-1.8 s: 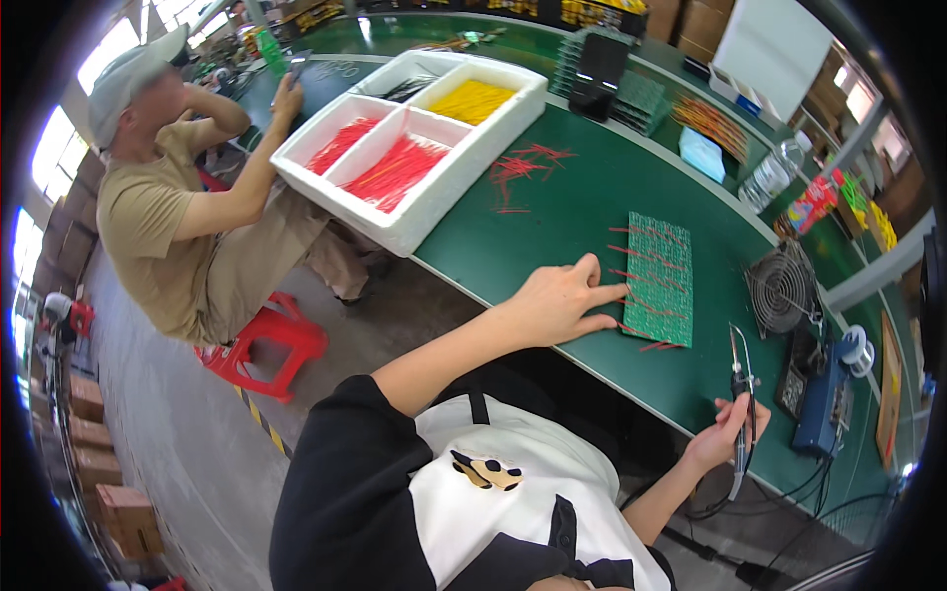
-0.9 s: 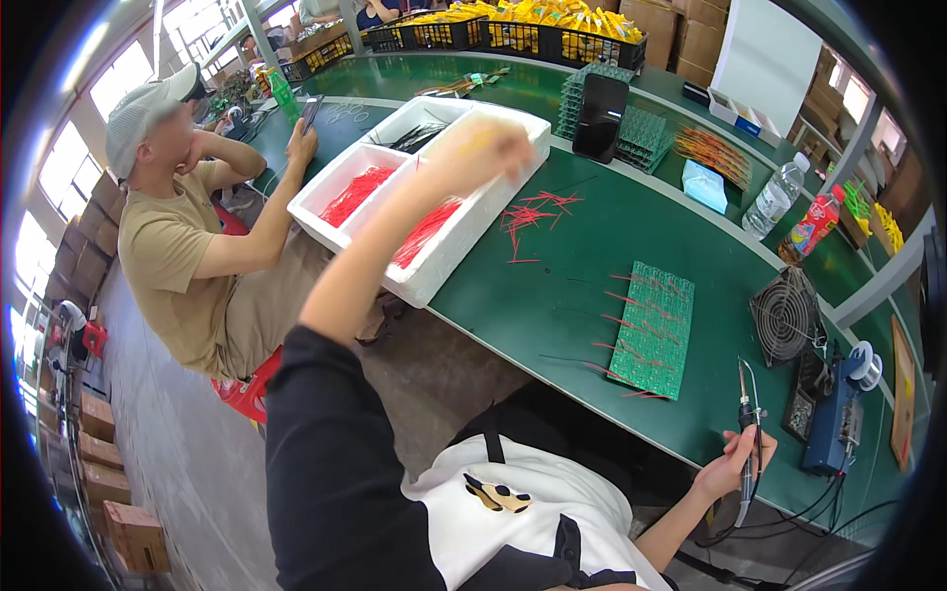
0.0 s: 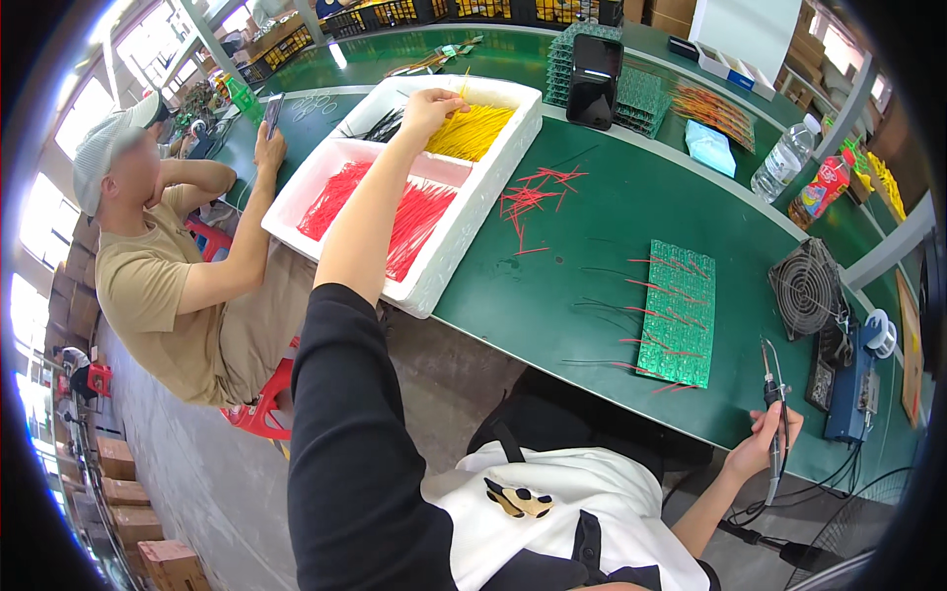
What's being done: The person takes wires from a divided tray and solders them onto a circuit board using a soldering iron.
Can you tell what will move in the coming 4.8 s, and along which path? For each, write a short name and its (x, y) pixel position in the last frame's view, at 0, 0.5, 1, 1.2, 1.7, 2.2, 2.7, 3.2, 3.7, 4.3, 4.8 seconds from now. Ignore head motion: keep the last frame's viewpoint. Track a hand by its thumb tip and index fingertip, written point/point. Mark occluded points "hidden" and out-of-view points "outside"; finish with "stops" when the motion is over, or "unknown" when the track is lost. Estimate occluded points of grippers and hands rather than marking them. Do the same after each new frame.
soldering iron: (775, 408) (774, 413) (792, 387) (792, 393) (792, 389) (793, 394) (792, 393) (796, 394) (793, 387) (798, 393) (794, 401)
bunch of yellow wires: (462, 98) (446, 102) (621, 147) (547, 117) (422, 53) outside outside (440, 81) (461, 88) (818, 471) (509, 269)
left hand: (463, 102)/(464, 103) (452, 99)/(454, 98) (612, 147)/(610, 153) (555, 113)/(557, 121) (426, 51)/(434, 59) (452, 4)/(456, 13) outside/(447, 2) (454, 76)/(443, 83) (482, 98)/(467, 101) unknown
right hand: (780, 404)/(775, 414) (779, 410)/(775, 417) (787, 387)/(794, 392) (791, 390)/(794, 396) (790, 389)/(790, 396) (792, 391)/(793, 396) (791, 391)/(792, 396) (793, 389)/(794, 395) (793, 388)/(792, 395) (797, 391)/(794, 400) (794, 394)/(793, 405)

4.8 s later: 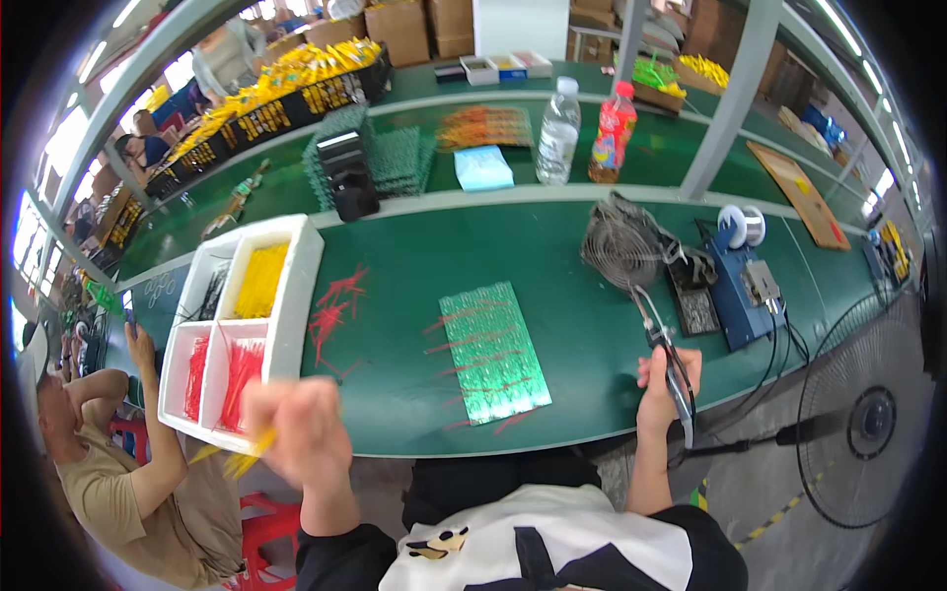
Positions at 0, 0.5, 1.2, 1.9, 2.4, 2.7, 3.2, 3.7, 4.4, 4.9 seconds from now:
soldering iron: (664, 352) (657, 345) (538, 355) (536, 369) (532, 368) (530, 367) (529, 368) (533, 377) (640, 356) (642, 355)
bunch of yellow wires: (252, 449) (437, 295) (416, 295) (434, 314) (436, 315) (439, 316) (439, 316) (438, 315) (396, 282) (388, 323)
left hand: (304, 391)/(309, 404) (445, 302)/(444, 301) (434, 315)/(434, 318) (445, 332)/(446, 329) (447, 331)/(447, 328) (450, 326)/(448, 326) (449, 327)/(448, 325) (449, 326)/(449, 323) (400, 301)/(403, 306) (399, 338)/(395, 341)
right hand: (660, 346)/(667, 354) (653, 342)/(661, 346) (535, 360)/(549, 358) (534, 375)/(549, 375) (529, 376)/(544, 373) (527, 371)/(543, 370) (523, 374)/(539, 371) (531, 383)/(546, 379) (638, 355)/(647, 359) (638, 360)/(650, 358)

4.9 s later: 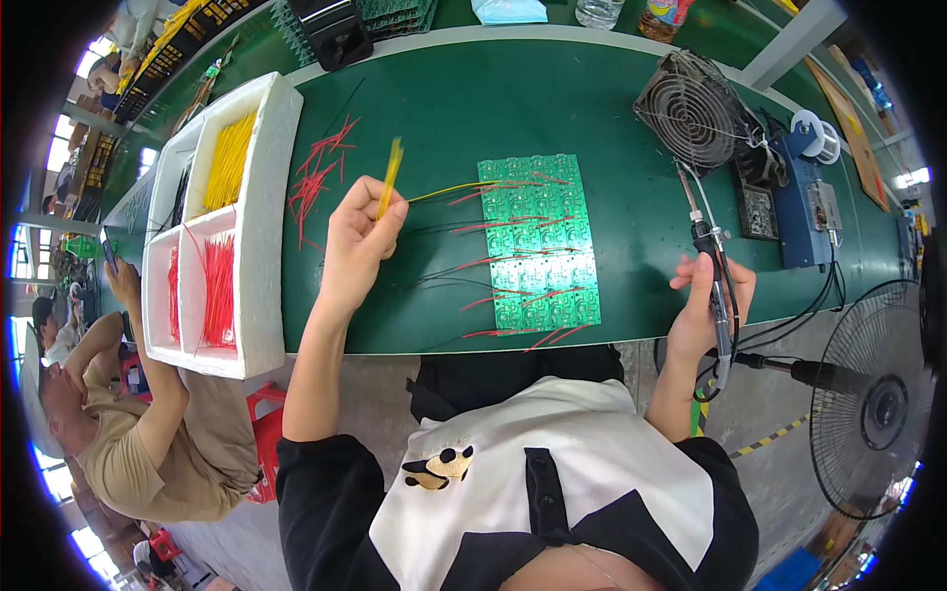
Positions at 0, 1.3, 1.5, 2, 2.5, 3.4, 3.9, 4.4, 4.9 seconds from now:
soldering iron: (707, 251) (593, 296) (588, 294) (584, 287) (580, 289) (619, 306) (708, 258) (706, 253) (701, 253)
green circuit board: (539, 241) (539, 241) (539, 241) (539, 241) (539, 241) (539, 241) (539, 241) (539, 241) (541, 207)
bunch of yellow wires: (388, 186) (442, 203) (450, 205) (465, 217) (465, 218) (461, 219) (443, 196) (540, 347) (526, 274)
left hand: (403, 204)/(398, 208) (453, 220)/(454, 213) (456, 222)/(456, 216) (463, 227)/(467, 215) (463, 227)/(468, 216) (465, 226)/(466, 216) (441, 210)/(448, 202) (526, 357)/(509, 343) (534, 286)/(515, 269)
right hand: (703, 256)/(714, 257) (592, 307)/(610, 301) (585, 305)/(603, 300) (577, 301)/(599, 293) (572, 301)/(591, 291) (621, 324)/(641, 313) (714, 260)/(715, 265) (705, 255)/(712, 260) (703, 262)/(710, 263)

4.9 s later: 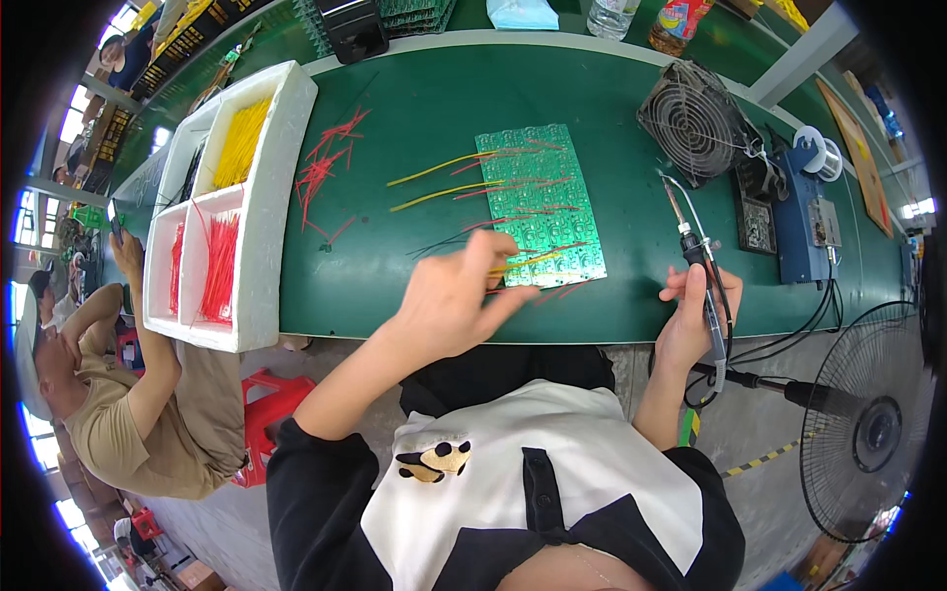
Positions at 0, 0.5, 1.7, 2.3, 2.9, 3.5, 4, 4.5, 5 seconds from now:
soldering iron: (695, 259) (606, 287) (586, 284) (579, 283) (593, 287) (706, 282) (700, 270) (581, 294) (576, 288)
bunch of yellow wires: (518, 266) (453, 199) (455, 213) stops
left hand: (525, 279)/(507, 260) (462, 221)/(452, 222) stops
right hand: (696, 268)/(705, 270) (600, 297)/(622, 292) (577, 292)/(597, 286) (571, 292)/(590, 285) (585, 297)/(604, 295) (708, 289)/(716, 295) (699, 275)/(706, 279) (577, 306)/(598, 299) (571, 296)/(590, 291)

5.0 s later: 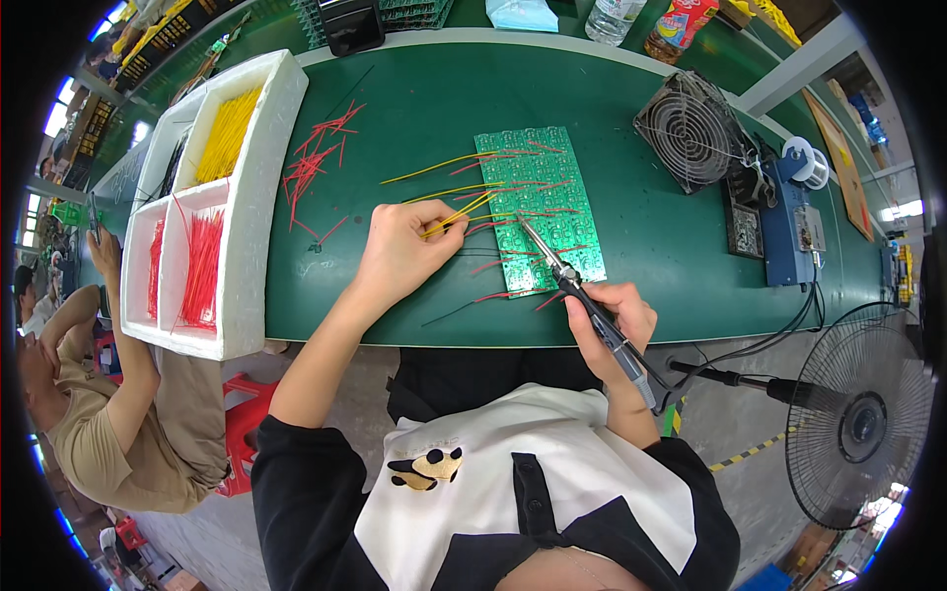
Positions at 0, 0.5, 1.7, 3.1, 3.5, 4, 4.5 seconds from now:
soldering iron: (576, 293) (574, 292) (702, 273) (671, 289) (595, 306) stops
bunch of yellow wires: (457, 216) hidden (454, 220) (446, 273) (458, 287) (464, 295) (460, 246)
right hand: (570, 300)/(590, 295) (569, 301)/(589, 296) (704, 276)/(708, 282) (670, 295)/(678, 293) (600, 313)/(613, 311) (593, 321)/(608, 317) (601, 318)/(615, 313)

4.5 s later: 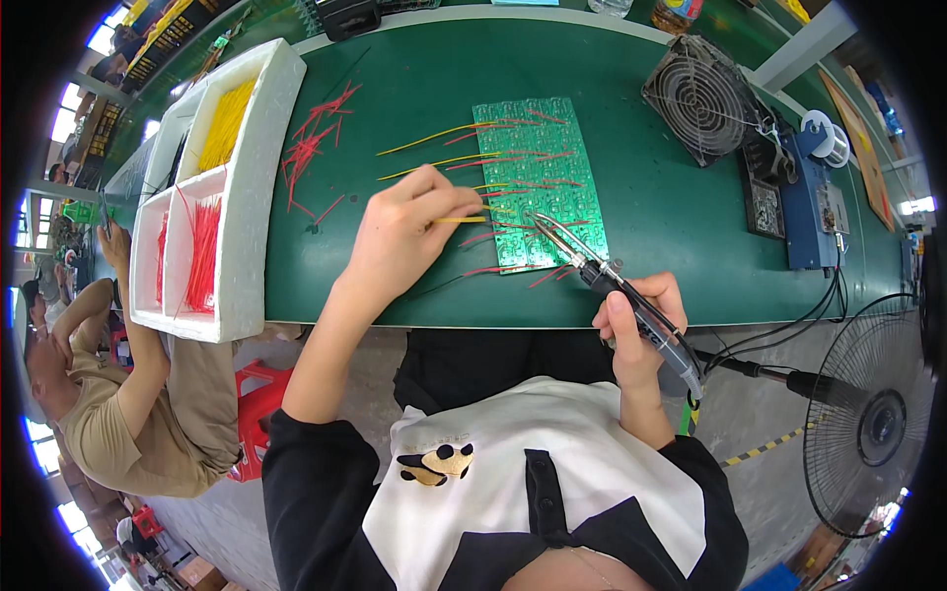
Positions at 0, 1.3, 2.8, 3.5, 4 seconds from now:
bunch of yellow wires: (456, 220) (466, 242) (465, 251) stops
left hand: (467, 207)/(470, 199) (466, 235)/(475, 221) stops

